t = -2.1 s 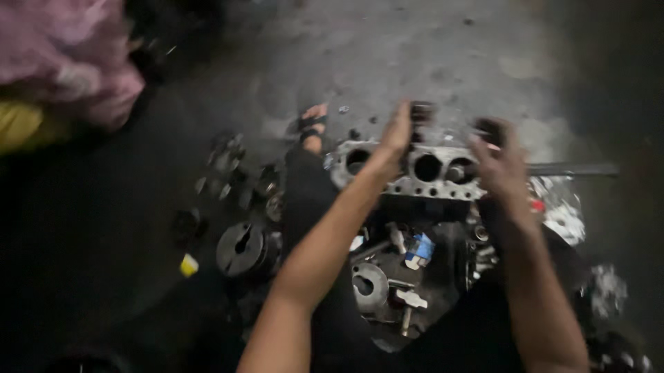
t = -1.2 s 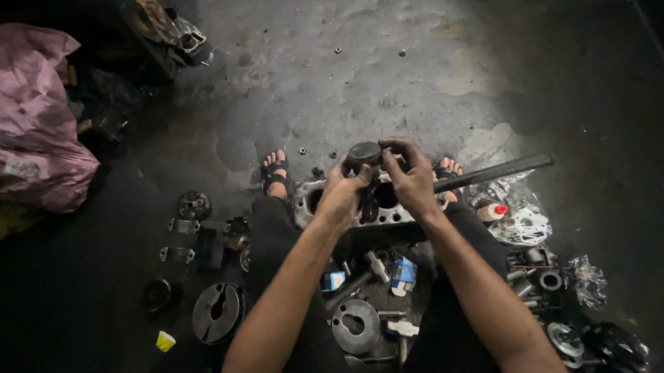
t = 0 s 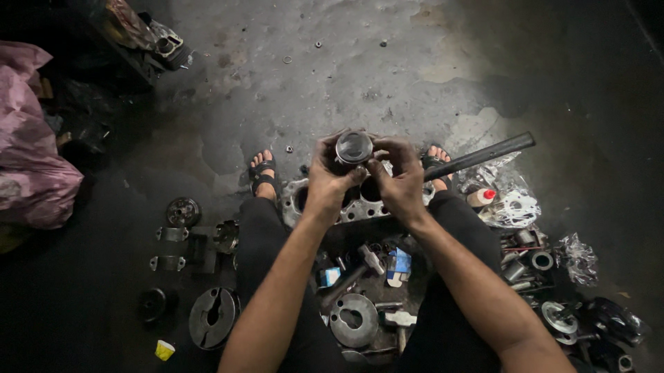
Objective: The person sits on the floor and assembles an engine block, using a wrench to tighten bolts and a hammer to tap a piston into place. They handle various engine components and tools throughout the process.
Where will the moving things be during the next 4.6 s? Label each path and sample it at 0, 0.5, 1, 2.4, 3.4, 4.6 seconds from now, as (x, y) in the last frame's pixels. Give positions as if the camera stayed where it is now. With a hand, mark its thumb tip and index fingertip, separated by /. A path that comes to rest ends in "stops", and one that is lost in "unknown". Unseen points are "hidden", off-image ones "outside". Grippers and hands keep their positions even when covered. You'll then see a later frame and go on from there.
metal piston with connecting rod: (353, 151) (344, 152) (355, 154) (354, 166) (365, 210) (358, 200)
left hand: (369, 172)/(348, 135) (367, 165)/(331, 138) (362, 161)/(349, 135) (343, 161)/(348, 159) (351, 199)/(370, 199) (349, 220)/(341, 169)
right hand: (367, 161)/(377, 140) (366, 157)/(368, 144) (370, 156)/(373, 141) (371, 156)/(371, 153) (383, 213)/(376, 189) (378, 219)/(368, 184)

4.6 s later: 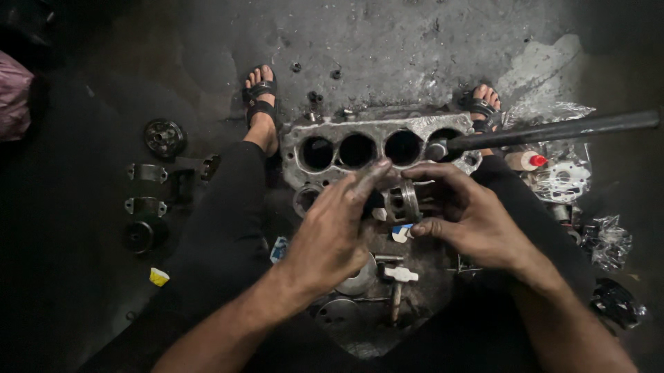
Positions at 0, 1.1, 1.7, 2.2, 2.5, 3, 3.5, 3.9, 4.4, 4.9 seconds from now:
metal piston with connecting rod: (392, 202) (383, 174) (404, 143) (405, 150) (402, 164) (404, 181) (407, 174) (412, 186) (429, 187) (410, 189)
left hand: (374, 223)/(379, 166) (382, 190)/(378, 150) (394, 140)/(398, 114) (396, 144)/(400, 136) (393, 142)/(393, 144) (396, 161)/(394, 176) (405, 203)/(416, 146) (394, 216)/(438, 174) (408, 216)/(452, 167) (398, 177)/(415, 166)
right hand: (416, 232)/(409, 174) (413, 194)/(411, 152) (425, 151)/(435, 129) (436, 173)/(423, 151) (422, 185)/(413, 159) (423, 210)/(427, 186) (447, 168)/(432, 161) (426, 175)/(425, 176) (453, 168)/(452, 164) (444, 224)/(442, 214)

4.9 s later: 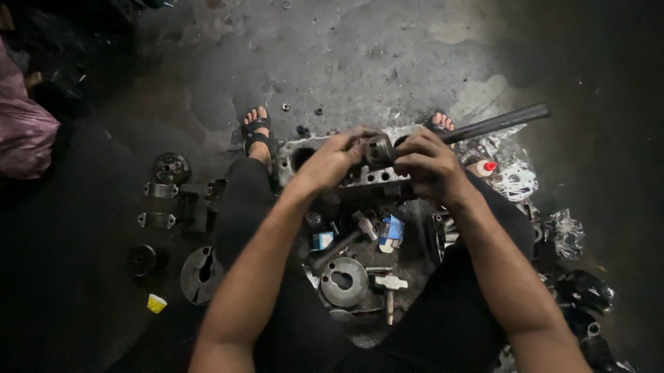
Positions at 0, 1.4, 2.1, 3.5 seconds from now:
metal piston with connecting rod: (376, 151) (376, 131) (378, 154) (360, 150)
left hand: (366, 141)/(378, 136) (369, 131)/(372, 111) (373, 167)/(373, 144) (357, 128)/(365, 147)
right hand: (405, 178)/(400, 164) (390, 144)/(390, 115) (394, 169)/(391, 136) (395, 161)/(376, 142)

